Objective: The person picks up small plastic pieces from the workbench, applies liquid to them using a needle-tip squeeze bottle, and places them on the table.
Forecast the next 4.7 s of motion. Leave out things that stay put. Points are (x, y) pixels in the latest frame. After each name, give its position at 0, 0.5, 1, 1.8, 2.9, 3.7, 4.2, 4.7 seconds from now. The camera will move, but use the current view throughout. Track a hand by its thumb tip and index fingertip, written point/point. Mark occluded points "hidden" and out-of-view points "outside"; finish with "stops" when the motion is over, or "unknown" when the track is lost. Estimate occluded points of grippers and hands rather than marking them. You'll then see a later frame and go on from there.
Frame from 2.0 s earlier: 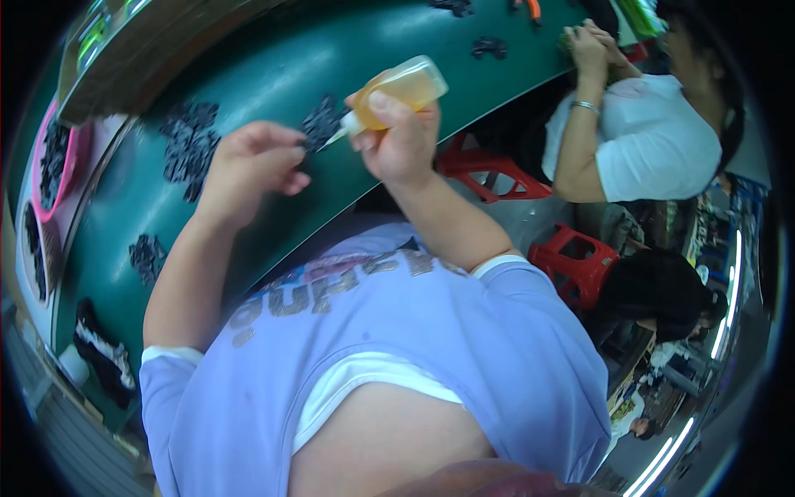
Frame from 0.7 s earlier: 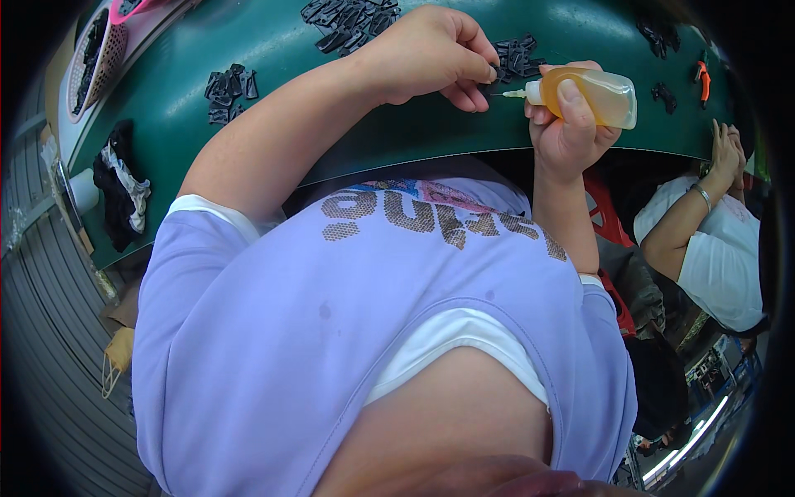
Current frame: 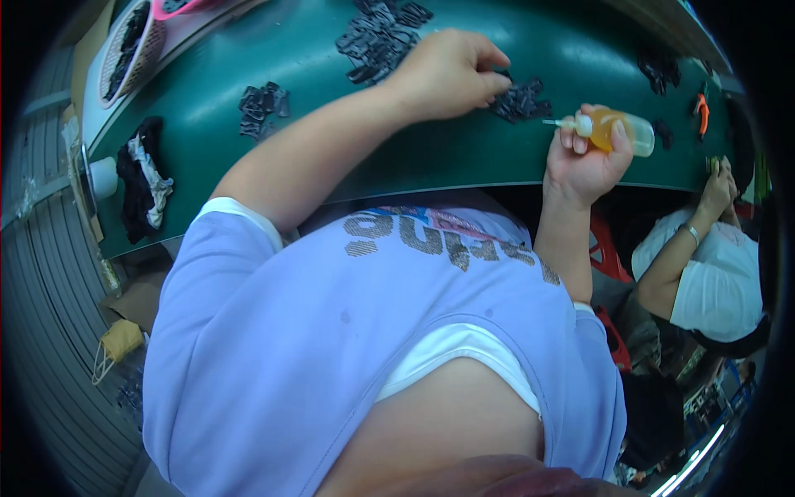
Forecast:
needle-tip squeeze bottle of amber liquid: (614, 130) (609, 127) (610, 128) (587, 129) (578, 137) (587, 127) (604, 126) (586, 118)
small black plastic piece: hidden (421, 5) (472, 18) (509, 119) (506, 122) (506, 116) hidden hidden
left hand: (501, 83)/(502, 65) (425, 8)/outside (464, 22)/(463, 17) (500, 122)/(499, 115) (497, 120)/(499, 117) (498, 117)/(500, 112) (432, 15)/(428, 4) (397, 18)/(382, 8)
right hand: (621, 129)/(603, 113) (609, 124)/(596, 111) (609, 123)/(597, 111) (574, 116)/(571, 111) (562, 125)/(559, 118) (573, 116)/(566, 108) (605, 122)/(589, 109) (571, 109)/(573, 103)

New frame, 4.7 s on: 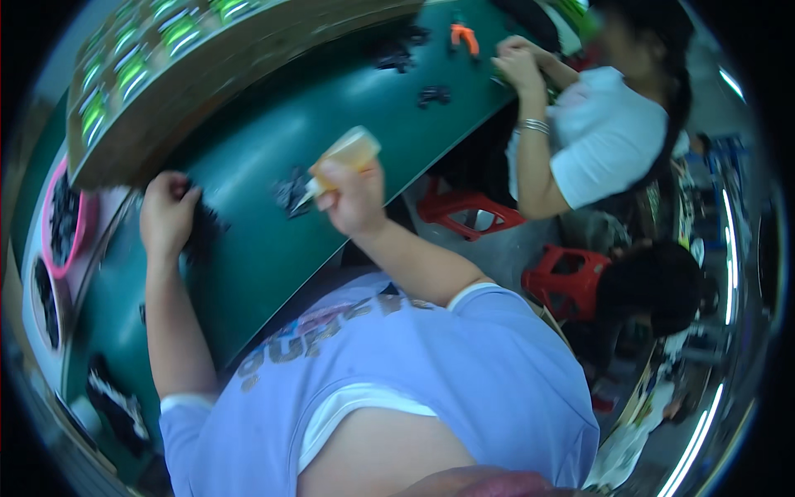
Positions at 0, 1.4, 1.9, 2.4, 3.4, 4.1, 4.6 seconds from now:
needle-tip squeeze bottle of amber liquid: (347, 157) (343, 154) (361, 152) (332, 179) (332, 176) (327, 192) (323, 196)
small black plastic piece: (193, 188) (189, 177) (285, 217) (294, 209) (296, 208) (289, 211) (287, 214)
left hand: (195, 189)/(183, 188) (183, 183)/(181, 172) (277, 221)/(277, 214) (282, 219)/(282, 214) stops
right hand: (331, 162)/(331, 156) (326, 161)/(330, 152) (352, 153)/(344, 150) (315, 185)/(310, 178) (312, 179)/(311, 176) (308, 200)/(307, 192) (303, 204)/(304, 194)

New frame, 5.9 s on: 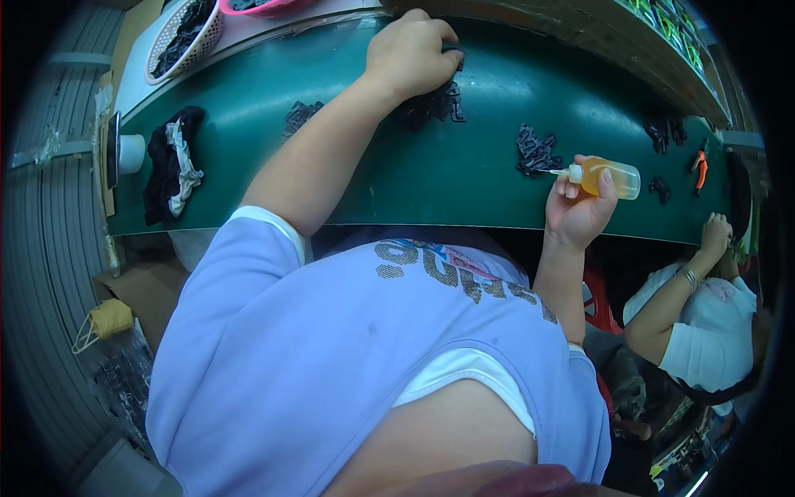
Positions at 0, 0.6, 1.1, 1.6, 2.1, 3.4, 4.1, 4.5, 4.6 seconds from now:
needle-tip squeeze bottle of amber liquid: (606, 178) (605, 179) (607, 180) (608, 179) (606, 187) (597, 187) (580, 193) stops
small black plastic piece: (457, 58) (498, 93) (497, 117) (509, 127) (523, 170) stops
left hand: (460, 57)/(451, 45) (493, 103)/(497, 93) (498, 94)/(482, 82) (518, 134)/(515, 129) (511, 176)/(518, 161) (513, 178)/(514, 169) (515, 171)/(516, 171) stops
right hand: (607, 175)/(595, 161) (607, 176)/(590, 160) (606, 177)/(593, 162) (608, 177)/(594, 161) (600, 180)/(594, 167) (586, 175)/(582, 171) (566, 182)/(561, 173) (562, 179)/(559, 171) (563, 173)/(566, 166)

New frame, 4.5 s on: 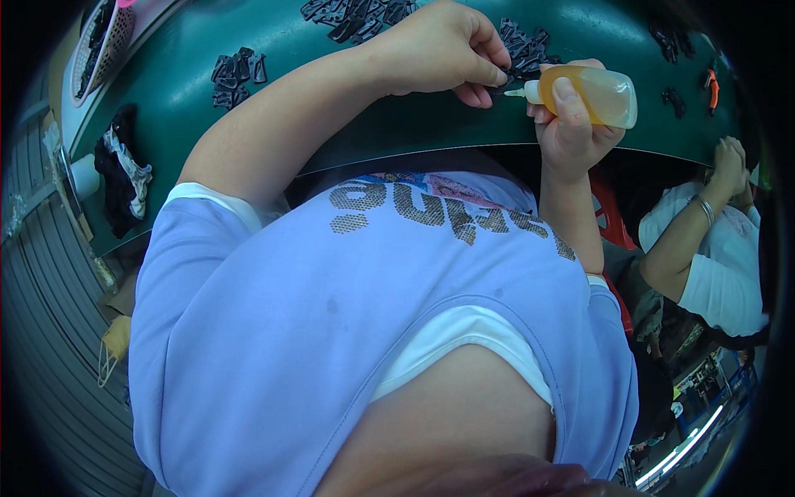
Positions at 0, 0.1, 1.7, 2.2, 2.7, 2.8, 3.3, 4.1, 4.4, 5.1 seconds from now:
needle-tip squeeze bottle of amber liquid: (585, 96) (590, 92) (608, 91) (597, 86) (597, 84) (596, 84) (588, 93) (623, 86) (636, 96) (654, 111)
right hand: (564, 82)/(559, 71) (564, 74)/(567, 66) (598, 76)/(590, 69) (579, 68)/(578, 69) unknown

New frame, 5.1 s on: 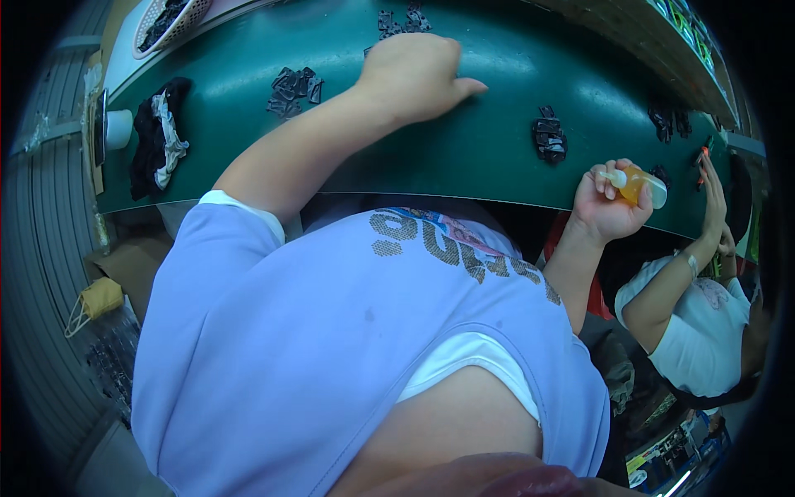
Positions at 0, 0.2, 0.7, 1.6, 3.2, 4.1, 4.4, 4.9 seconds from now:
needle-tip squeeze bottle of amber liquid: (638, 186) (637, 182) (648, 151) (626, 136) (617, 128) stops
small black plastic piece: hidden (473, 84) (552, 89) (550, 99) (551, 101) hidden hidden (549, 101)
left hand: (473, 90)/(452, 75) (470, 87)/(448, 74) (552, 96)/(559, 86) (549, 100)/(549, 95) (551, 100)/(553, 101) unknown
right hand: (649, 190)/(632, 167) (645, 186)/(628, 162) (640, 144)/(650, 124) (601, 123)/(638, 127) (594, 112)/(630, 123) (599, 121)/(627, 123) (596, 118)/(624, 120) (599, 115)/(624, 116)

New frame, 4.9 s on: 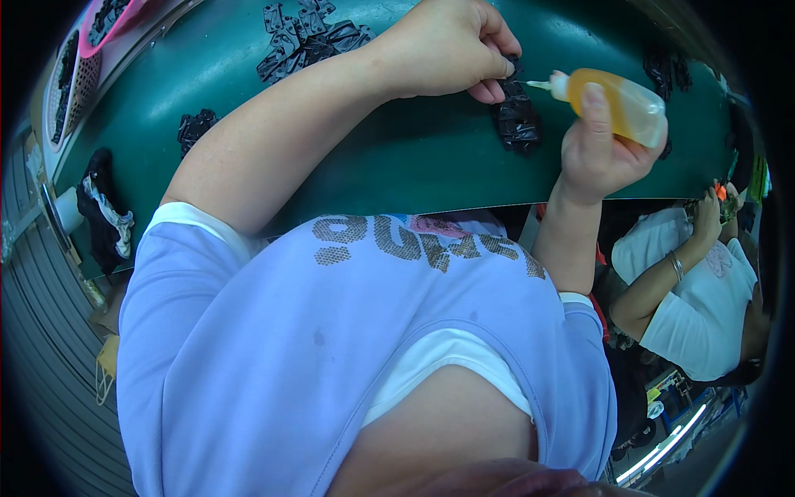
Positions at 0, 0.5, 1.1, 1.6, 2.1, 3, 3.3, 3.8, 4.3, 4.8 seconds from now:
needle-tip squeeze bottle of amber liquid: (614, 106) (657, 122) (653, 117) (651, 116) (650, 113) (640, 121) (628, 127) (620, 121) (614, 113) (627, 118)
small black plastic piece: (514, 70) (518, 104) hidden hidden hidden hidden hidden hidden hidden hidden
small black plastic piece: hidden hidden (370, 18) (392, 31) (482, 134) stops
small black plastic piece: hidden hidden hidden hidden hidden (497, 74) (505, 67) (498, 90) stops
left hand: (511, 63)/(514, 62) (510, 121)/(499, 90) (368, 7)/outside (371, 32)/(363, 25) (388, 34)/(374, 15) (501, 73)/(502, 71) (503, 73)/(510, 61) (503, 75)/(504, 79) stops
right hand: (587, 89)/(621, 91) (655, 114)/(655, 98) (648, 107)/(659, 99) (644, 105)/(656, 98) (645, 103)/(652, 92) (636, 115)/(646, 103) (611, 116)/(631, 107) (597, 105)/(636, 107) (587, 99)/(631, 101) (610, 105)/(637, 101)

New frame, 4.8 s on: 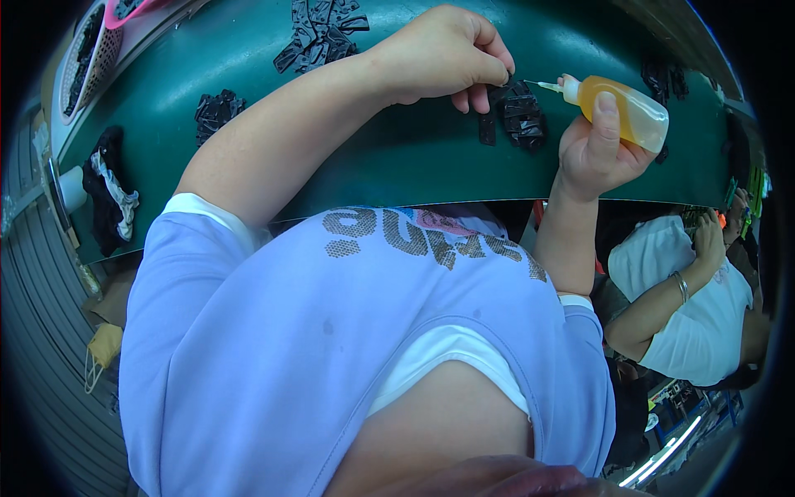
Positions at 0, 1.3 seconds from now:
needle-tip squeeze bottle of amber liquid: (620, 113) (598, 106)
right hand: (604, 101)/(629, 98) (578, 94)/(604, 89)

